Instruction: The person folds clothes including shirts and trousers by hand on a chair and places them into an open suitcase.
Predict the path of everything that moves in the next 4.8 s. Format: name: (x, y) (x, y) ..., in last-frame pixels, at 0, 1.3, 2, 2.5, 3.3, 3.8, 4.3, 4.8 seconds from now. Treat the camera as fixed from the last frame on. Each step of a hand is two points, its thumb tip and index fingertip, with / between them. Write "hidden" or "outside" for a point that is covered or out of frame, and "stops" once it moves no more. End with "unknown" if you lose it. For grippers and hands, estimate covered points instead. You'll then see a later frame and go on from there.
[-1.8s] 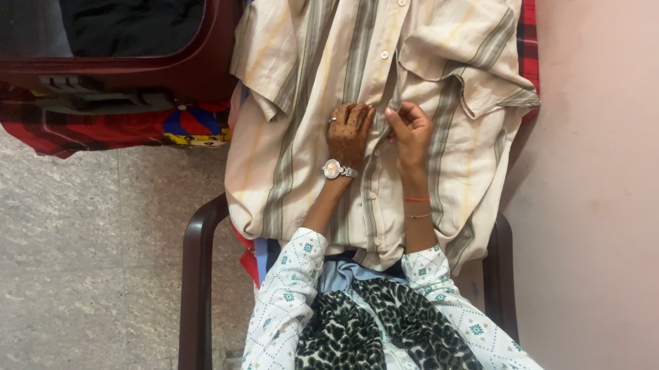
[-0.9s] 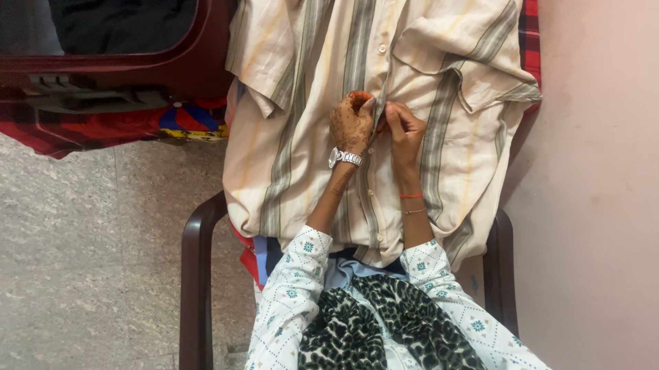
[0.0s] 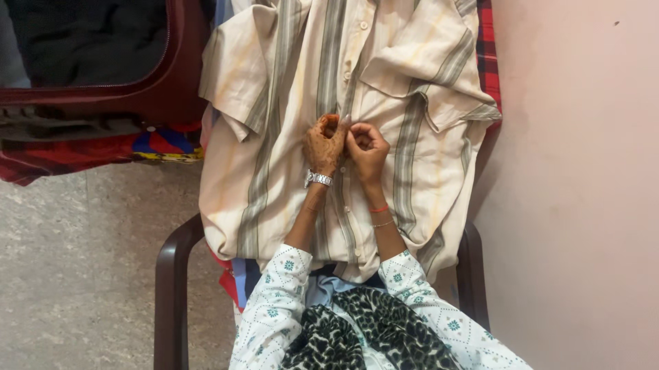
cream striped short-sleeve shirt: (345, 108) (342, 136) (349, 126) (348, 120) stops
left hand: (349, 119)/(340, 122) (344, 168)/(341, 163) (350, 166)/(347, 161) (348, 129)/(342, 120) stops
right hand: (348, 132)/(351, 129) (348, 156)/(350, 151) (342, 128)/(360, 114) (354, 128)/(356, 120) (348, 127)/(354, 122) (351, 130)/(355, 122) stops

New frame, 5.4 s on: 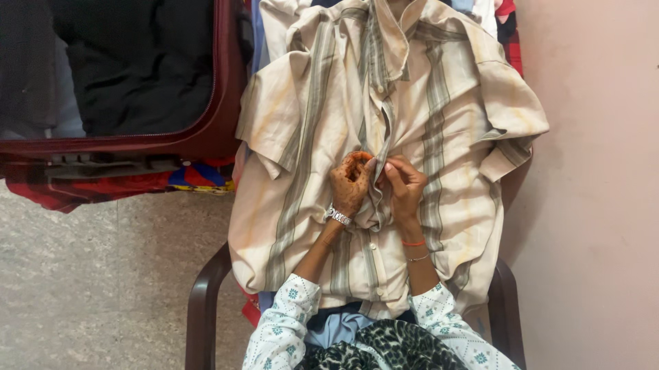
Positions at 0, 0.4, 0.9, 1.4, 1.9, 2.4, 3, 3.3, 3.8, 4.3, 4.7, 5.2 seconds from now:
left hand: (373, 160)/(370, 159) (371, 157)/(369, 151) (366, 155)/(366, 149) (369, 153)/(365, 152) (365, 156)/(363, 153) (369, 159)/(360, 152) (368, 161)/(351, 149) (371, 163)/(353, 150) (372, 164)/(360, 154) (378, 146)/(372, 140) (377, 130)/(375, 128) (384, 133)/(377, 123)
right hand: (388, 165)/(382, 162) (382, 161)/(383, 156) (377, 159)/(379, 156) (372, 162)/(376, 158) (373, 165)/(374, 160) (374, 172)/(377, 167) (372, 174)/(374, 172) (379, 172)/(378, 170) (383, 164)/(386, 161) (393, 122)/(395, 115) (402, 129)/(401, 125) (399, 145)/(402, 141)

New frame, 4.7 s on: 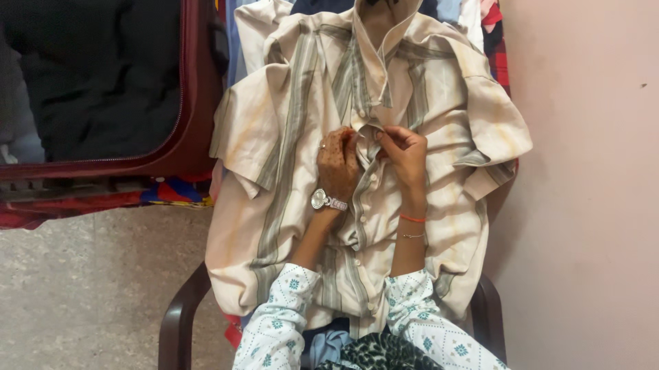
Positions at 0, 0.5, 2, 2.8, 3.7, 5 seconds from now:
right hand: (380, 135)/(379, 131) (377, 151)/(381, 147) (371, 146)/(370, 143) (377, 141)/(369, 142) (366, 144)/(366, 142) (356, 152)/(358, 148)

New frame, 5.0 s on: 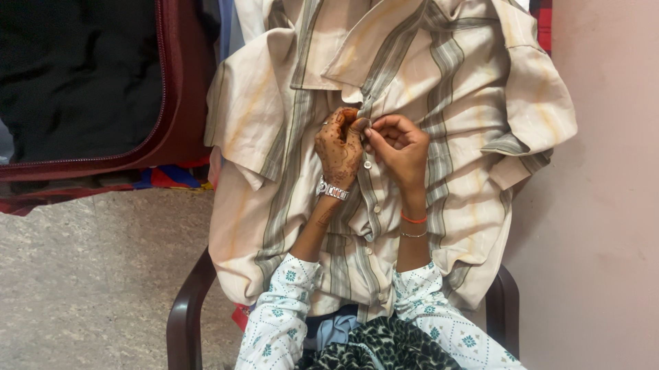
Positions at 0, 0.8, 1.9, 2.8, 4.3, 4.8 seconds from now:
cream striped short-sleeve shirt: (373, 161) (376, 162) (372, 150) (378, 149) (377, 153) (372, 150)
left hand: (362, 117)/(358, 113) (367, 123)/(366, 116) (340, 109)/(339, 105) (360, 109)/(350, 86) (405, 64)/(392, 69) (404, 98)/(400, 101)
right hand: (370, 131)/(374, 126) (385, 126)/(385, 130) (360, 94)/(391, 83) (416, 83)/(414, 79) (426, 108)/(428, 112) (407, 107)/(412, 104)

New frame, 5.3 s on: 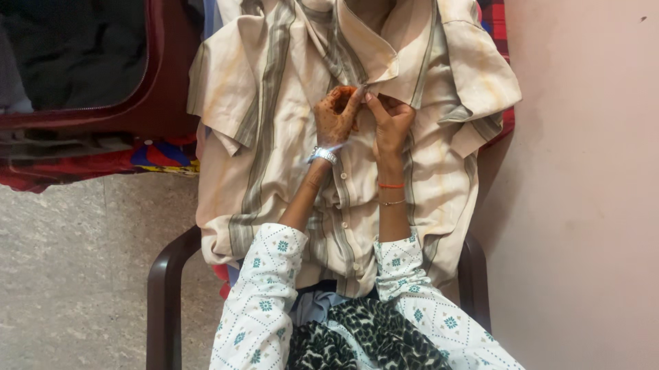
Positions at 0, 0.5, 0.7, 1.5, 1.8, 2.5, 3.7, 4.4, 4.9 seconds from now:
left hand: (362, 91)/(362, 93) (362, 90)/(363, 91) (360, 89)/(361, 89) (360, 90)/(359, 87) (359, 92)/(354, 86) (362, 105)/(361, 87) (352, 97)/(351, 94) (347, 102)/(347, 94) (355, 96)/(351, 97)

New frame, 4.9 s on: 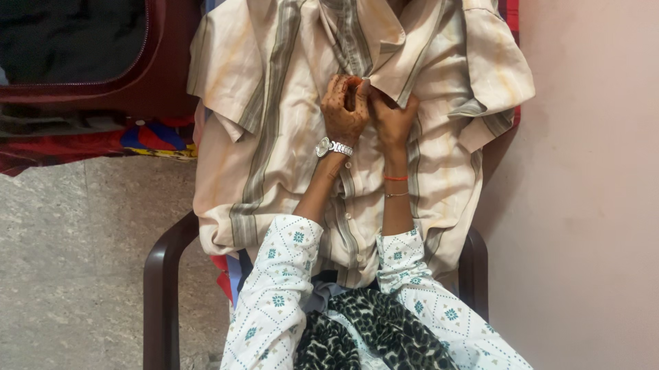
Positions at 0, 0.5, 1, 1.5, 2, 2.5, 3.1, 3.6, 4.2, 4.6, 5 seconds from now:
left hand: (363, 81)/(359, 83) (352, 73)/(350, 81) (359, 79)/(358, 78) (360, 80)/(356, 79) (360, 84)/(356, 80) (349, 94)/(344, 92) (341, 96)/(344, 93) (357, 109)/(360, 106) (343, 63)/(316, 50) (322, 85)/(322, 69) (324, 95)/(328, 62)
right hand: (372, 87)/(376, 83) (362, 92)/(371, 81) (367, 91)/(374, 83) (366, 91)/(377, 83) (365, 92)/(373, 82) (353, 99)/(362, 94) (351, 99)/(356, 98) (416, 92)/(415, 85) (399, 79)/(403, 66) (420, 96)/(414, 90) (393, 101)/(401, 77)

